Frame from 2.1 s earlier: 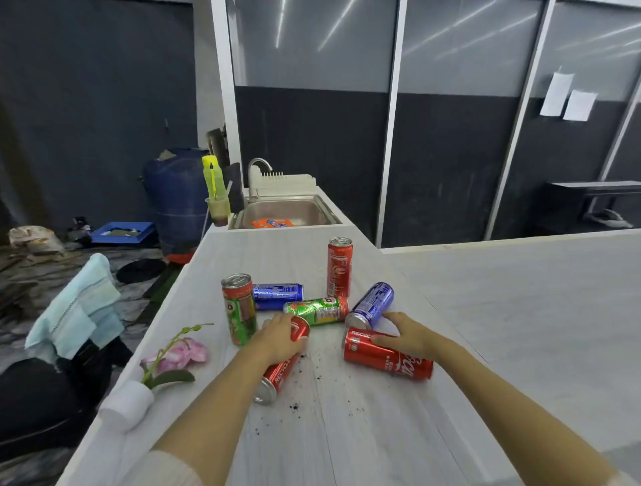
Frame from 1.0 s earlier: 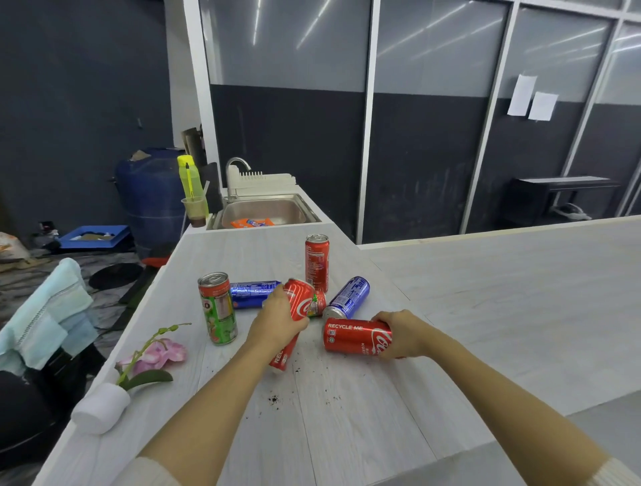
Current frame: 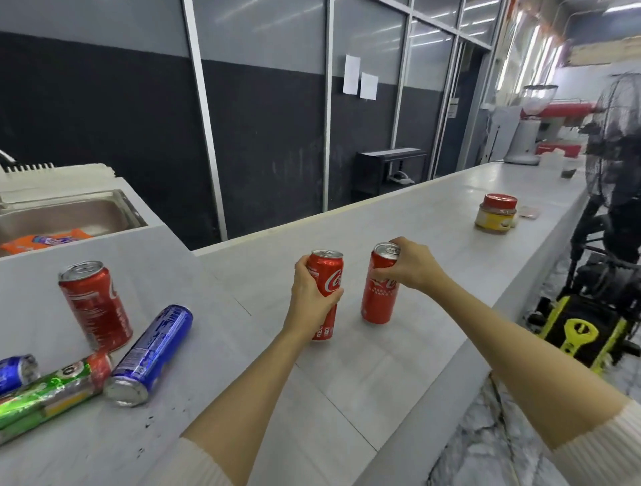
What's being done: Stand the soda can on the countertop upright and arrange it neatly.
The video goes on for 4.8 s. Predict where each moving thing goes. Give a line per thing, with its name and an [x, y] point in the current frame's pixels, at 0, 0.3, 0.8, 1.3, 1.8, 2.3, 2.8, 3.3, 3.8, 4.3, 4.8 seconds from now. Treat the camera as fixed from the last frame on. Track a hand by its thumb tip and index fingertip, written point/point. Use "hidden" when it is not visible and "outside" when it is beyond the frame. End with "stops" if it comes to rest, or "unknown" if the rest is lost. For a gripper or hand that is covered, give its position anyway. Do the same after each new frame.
red Coca-Cola can: [324, 295] [338, 284] [331, 286] stops
green Milo can: [50, 396] [50, 396] [50, 396] [50, 396] [50, 396] [65, 380] [67, 385] [112, 349] [310, 334] [351, 319] [344, 345]
blue Pepsi can: [150, 354] [150, 354] [150, 354] [150, 354] [150, 354] [160, 348] [161, 359] [212, 344] [374, 329] [407, 312] [392, 331]
left hand: [344, 288]/[313, 255] [354, 282]/[326, 250] [293, 300]/[261, 263] [77, 418]/[29, 375] [33, 409]/outside [85, 390]/[65, 338] [82, 394]/[71, 348] [137, 355]/[103, 334] [336, 331]/[296, 311] [370, 318]/[331, 299] [277, 348]/[224, 318]
right hand: [371, 272]/[386, 251] [379, 270]/[395, 248] [323, 271]/[339, 236] [156, 366]/[190, 322] [142, 353]/[187, 332] [130, 338]/[191, 320] [128, 368]/[166, 326] [181, 356]/[221, 303] [350, 330]/[382, 290] [384, 310]/[414, 272] [286, 305]/[307, 256]

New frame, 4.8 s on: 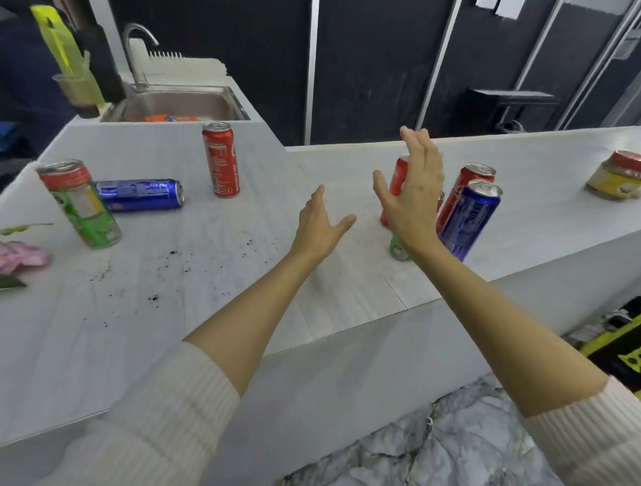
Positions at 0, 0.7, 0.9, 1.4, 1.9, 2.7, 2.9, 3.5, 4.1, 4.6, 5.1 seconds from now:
blue Pepsi can: [138, 194] [138, 194] [141, 195] [154, 178] [289, 141] [349, 156] stops
red Coca-Cola can: [221, 160] [221, 160] [221, 160] [230, 153] [335, 143] [387, 159] stops
green Milo can: [80, 204] [80, 204] [80, 204] [80, 204] [80, 204] [80, 204] [80, 204] [80, 204] [80, 204] [88, 202] [293, 164]
pink orchid in white pot: [18, 261] [18, 261] [18, 261] [18, 261] [18, 261] [18, 261] [18, 261] [18, 261] outside outside [230, 159]
left hand: [349, 212]/[313, 183] [181, 203]/[150, 168] [170, 205]/[149, 161] [180, 180]/[173, 168] [304, 127]/[288, 118] [354, 151]/[335, 133] [326, 158]/[307, 136] [172, 225]/[147, 198] outside outside [231, 183]/[214, 176]
right hand: [368, 170]/[396, 134] [225, 207]/[255, 180] [218, 188]/[252, 162] [216, 156]/[238, 146] [318, 144]/[341, 138] [369, 164]/[405, 162] [355, 173]/[396, 171] [173, 213]/[219, 189] [50, 222]/[109, 184] [63, 202]/[101, 188] [273, 161]/[299, 156]

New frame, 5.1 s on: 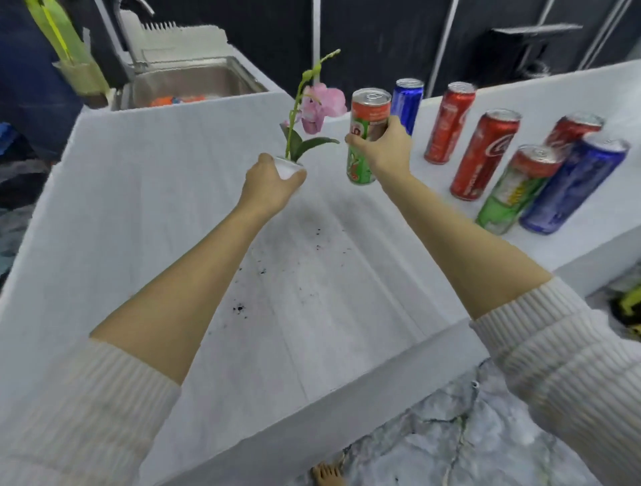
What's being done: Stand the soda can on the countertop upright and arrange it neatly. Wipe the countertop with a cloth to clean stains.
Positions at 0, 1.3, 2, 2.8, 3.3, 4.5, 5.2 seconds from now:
green Milo can: [367, 136] [441, 136] hidden hidden hidden [430, 151] [430, 151]
pink orchid in white pot: [298, 138] [402, 150] stops
red checkered cloth: outside outside outside outside outside [394, 240] [402, 254]
left hand: [305, 166]/[278, 160] [364, 162]/[337, 141] [18, 360]/outside unknown
right hand: [346, 135]/[372, 125] [410, 158]/[453, 146] [36, 323]/[67, 256] outside outside [387, 230]/[386, 200] [384, 248]/[383, 225]

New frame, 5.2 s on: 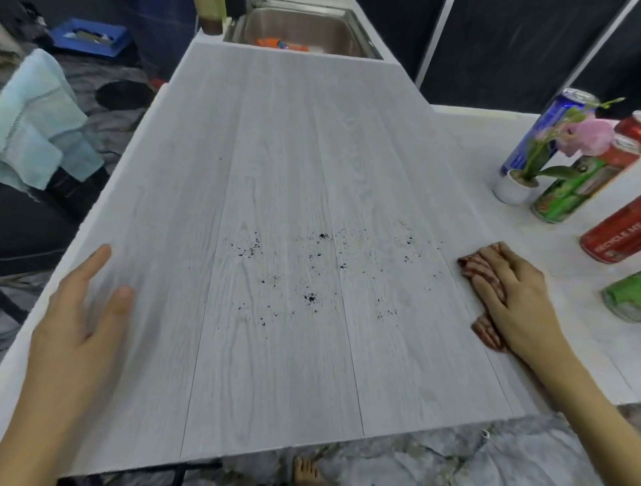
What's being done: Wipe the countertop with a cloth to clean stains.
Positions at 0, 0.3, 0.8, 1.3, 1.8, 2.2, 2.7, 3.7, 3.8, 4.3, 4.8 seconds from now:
red checkered cloth: [487, 293] [328, 323] [453, 257] [383, 244] [278, 273] [446, 199] [290, 157] [405, 279] [341, 293] [146, 357] [62, 409]
left hand: [110, 287]/[91, 249] [116, 288]/[105, 244] [87, 301]/[79, 256] [57, 324]/[41, 281] [14, 324]/[3, 278] [4, 323]/outside [20, 336]/[30, 281] [34, 369]/[35, 303] [41, 368]/[42, 301] outside outside
right hand: [476, 284]/[483, 257] [287, 322]/[291, 280] [422, 235]/[406, 220] [332, 246]/[328, 233] [205, 257]/[191, 235] [412, 178]/[416, 178] [242, 146]/[242, 132] [340, 292]/[341, 264] [272, 309]/[284, 271] outside/[30, 336] outside

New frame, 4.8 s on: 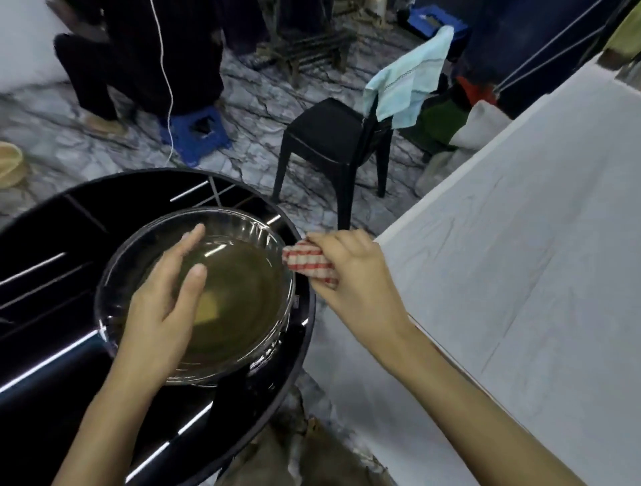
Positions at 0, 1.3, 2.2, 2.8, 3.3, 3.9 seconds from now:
red checkered cloth: [311, 262] [202, 326] [206, 330] [203, 298] [192, 301] [195, 315]
left hand: [199, 266]/[204, 223] [173, 337]/[173, 277] [177, 323]/[194, 301] [188, 297]/[194, 289] [180, 325]/[181, 317] [187, 341]/[193, 324]
right hand: [308, 278]/[306, 231] [222, 338]/[206, 323] [171, 330]/[158, 338] [210, 295]/[203, 297] [203, 286]/[181, 281] [192, 300]/[182, 294]

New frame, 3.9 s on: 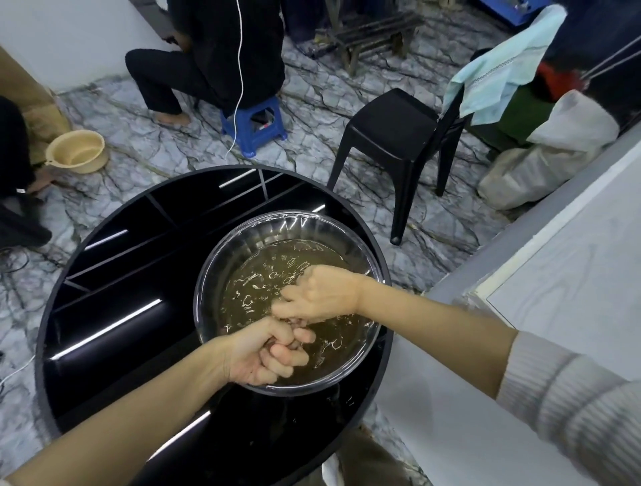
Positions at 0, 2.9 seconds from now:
red checkered cloth: [295, 326] outside
left hand: [291, 354]/[299, 338] [581, 295]/[603, 269]
right hand: [287, 308]/[281, 302] outside

